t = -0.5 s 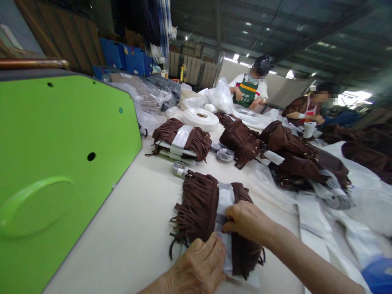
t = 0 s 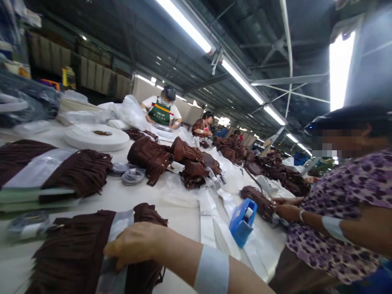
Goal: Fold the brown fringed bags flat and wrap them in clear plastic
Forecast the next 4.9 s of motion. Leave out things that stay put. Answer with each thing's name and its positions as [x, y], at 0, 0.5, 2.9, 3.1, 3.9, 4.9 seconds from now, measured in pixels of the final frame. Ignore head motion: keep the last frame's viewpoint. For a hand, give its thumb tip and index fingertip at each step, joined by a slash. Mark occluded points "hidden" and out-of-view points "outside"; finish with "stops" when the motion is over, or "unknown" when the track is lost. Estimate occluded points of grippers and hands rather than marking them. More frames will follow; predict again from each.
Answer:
brown fringed bag with plastic band: [98, 253] [109, 267] hidden [98, 273] [94, 275] [102, 277]
right hand: [114, 274]/[112, 262] [119, 247]/[123, 236] [245, 241]/[242, 246] [225, 249]/[224, 255] [116, 279]/[120, 287] [105, 272]/[112, 260]

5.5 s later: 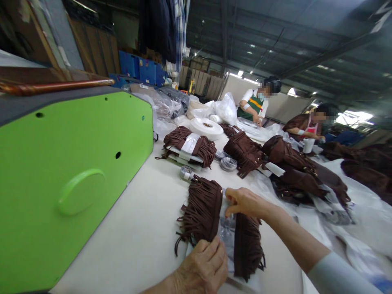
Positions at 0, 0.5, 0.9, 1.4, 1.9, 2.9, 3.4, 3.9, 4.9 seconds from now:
brown fringed bag with plastic band: [222, 227] [223, 220] [226, 224] [231, 224] [232, 248] [221, 236] [222, 238] [224, 240] [220, 241]
small coiled strap in plastic: [187, 174] [187, 174] [187, 174] [187, 174] [187, 174] [203, 187] [207, 190] [212, 192] [216, 201]
left hand: [227, 269]/[228, 258] [227, 266]/[225, 260] [228, 269]/[228, 260] [237, 273]/[235, 259] [211, 252]/[214, 241] [201, 190]/[195, 186] [204, 192]/[202, 183] [208, 193]/[207, 187] [214, 200]/[214, 195]
right hand: [226, 214]/[229, 205] [231, 265]/[219, 247] [232, 280]/[228, 257] [249, 277]/[234, 259] [247, 256]/[240, 238] [216, 203]/[210, 204] [219, 208]/[215, 207] [214, 211]/[212, 212] [217, 215]/[215, 213]

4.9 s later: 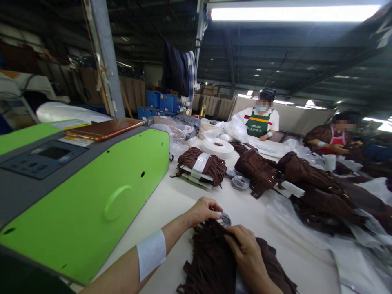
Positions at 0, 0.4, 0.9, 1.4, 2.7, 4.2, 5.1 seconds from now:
brown fringed bag with plastic band: [230, 265] [231, 267] [228, 266] [233, 270] [219, 260] outside [237, 244]
small coiled strap in plastic: [224, 220] [224, 229] hidden hidden hidden hidden hidden
left hand: [222, 218]/[222, 213] [220, 228]/[223, 230] [217, 262]/[221, 248] [232, 289]/[221, 268] [224, 268]/[219, 256] [242, 256]/[227, 253] [234, 224]/[226, 224]
right hand: [226, 235]/[224, 233] [226, 237]/[223, 235] [229, 234]/[224, 236] [219, 253]/[214, 254] [226, 241]/[219, 244] [251, 253]/[269, 275] [245, 233]/[256, 247]

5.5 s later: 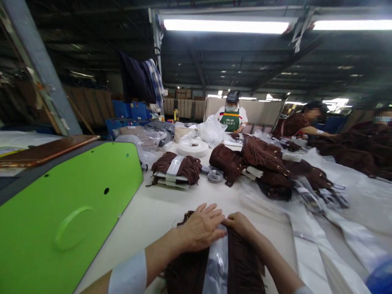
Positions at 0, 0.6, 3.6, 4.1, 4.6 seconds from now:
brown fringed bag with plastic band: [214, 260] [217, 286] hidden [173, 155] [173, 157]
left hand: [225, 234]/[225, 220] [227, 281]/[228, 239] unknown

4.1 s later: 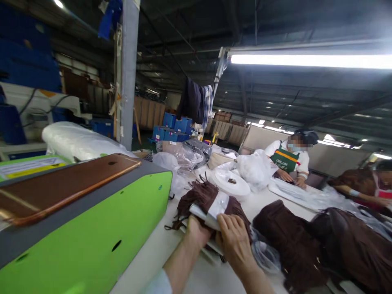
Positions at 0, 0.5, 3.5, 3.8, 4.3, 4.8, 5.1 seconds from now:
brown fringed bag: [352, 245] [352, 245] hidden outside hidden outside outside
right hand: [223, 230]/[217, 218] [212, 222]/[208, 213] unknown

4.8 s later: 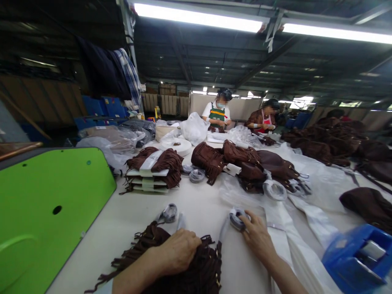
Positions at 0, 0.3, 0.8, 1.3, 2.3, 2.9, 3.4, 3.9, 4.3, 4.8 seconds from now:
brown fringed bag: [168, 265] [166, 267] [169, 258] [164, 279] stops
large coiled strap in plastic: [239, 218] [239, 219] [247, 212] [245, 198] [225, 207] [221, 209] [210, 215] [204, 216] [204, 213] [201, 219]
left hand: [193, 247]/[198, 254] [202, 250]/[209, 252] [215, 241]/[219, 240] [218, 222]/[217, 208] [227, 203]/[227, 201] [222, 205]/[225, 200] [218, 206]/[222, 200] [213, 206]/[218, 200] [212, 209]/[215, 200] [200, 236]/[209, 225]
right hand: [248, 230]/[238, 217] [245, 232]/[237, 218] [244, 221]/[243, 217] [243, 208]/[241, 203] [229, 213]/[230, 202] [231, 218]/[236, 201] [227, 224]/[231, 207] [224, 228]/[227, 211] [225, 213]/[231, 202] [211, 211]/[223, 200]

